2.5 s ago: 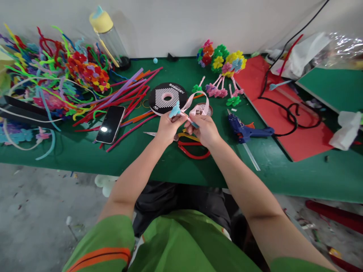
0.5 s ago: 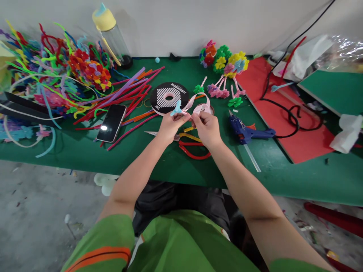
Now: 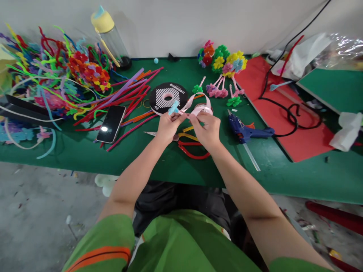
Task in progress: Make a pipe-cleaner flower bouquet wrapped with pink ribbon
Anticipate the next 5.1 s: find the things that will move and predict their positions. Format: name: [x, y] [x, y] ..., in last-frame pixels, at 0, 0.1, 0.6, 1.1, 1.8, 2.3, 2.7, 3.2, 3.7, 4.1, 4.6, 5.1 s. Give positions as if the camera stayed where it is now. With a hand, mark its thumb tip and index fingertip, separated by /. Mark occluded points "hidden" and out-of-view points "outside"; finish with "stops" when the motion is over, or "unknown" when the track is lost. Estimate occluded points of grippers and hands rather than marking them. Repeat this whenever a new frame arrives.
pink ribbon: [205, 99] [206, 98] [204, 98] [204, 98] [203, 99] [203, 99] [208, 97] [208, 95] [206, 95] [207, 95] [212, 94] [205, 95]
right hand: [192, 114]/[194, 128] [192, 113]/[193, 126] [189, 115]/[187, 121] [189, 112]/[190, 123] [193, 112]/[192, 124] [187, 115]/[189, 124] [192, 113]/[193, 124] [192, 113]/[195, 125] [189, 117]/[188, 122] [191, 112]/[189, 119] [191, 115]/[194, 126] [188, 115]/[186, 122]

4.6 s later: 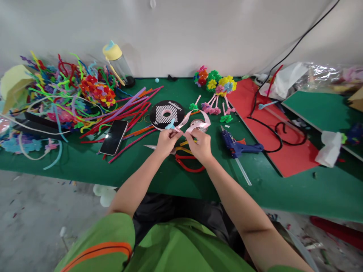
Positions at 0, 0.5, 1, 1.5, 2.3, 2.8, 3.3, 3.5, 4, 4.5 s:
pink ribbon: [204, 116] [198, 117] [201, 116] [202, 110] [192, 111] [194, 110] [196, 111] [198, 112] [193, 111] [192, 111]
right hand: [186, 132]/[189, 143] [183, 133]/[182, 139] [185, 130]/[186, 137] [186, 133]/[188, 141] [183, 135]/[183, 139] [184, 133]/[184, 138] [186, 133]/[187, 141] [186, 132]/[187, 140] stops

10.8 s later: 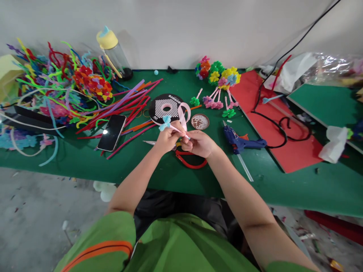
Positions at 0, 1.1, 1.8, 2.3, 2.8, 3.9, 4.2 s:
light blue pipe-cleaner flower: [169, 125] [170, 117] [168, 122] [169, 119] [157, 109] [136, 100] [132, 100]
pink ribbon: [183, 113] [193, 110] [182, 112] [189, 111] [181, 108] [168, 96] [161, 101]
red and yellow handled scissors: [180, 150] [180, 150] [180, 150] [180, 150] [179, 149] [198, 144] [196, 142]
left hand: [188, 131]/[183, 137] [186, 130]/[183, 130] [187, 132]/[184, 134] [186, 130]/[185, 130] [173, 120]/[171, 121] [154, 109]/[154, 109] [151, 108]/[151, 109]
right hand: [185, 132]/[187, 142] [188, 127]/[190, 140] [186, 131]/[186, 139] [186, 127]/[188, 138] [183, 154]/[188, 145] [199, 149]/[203, 151] [196, 153]/[204, 154]

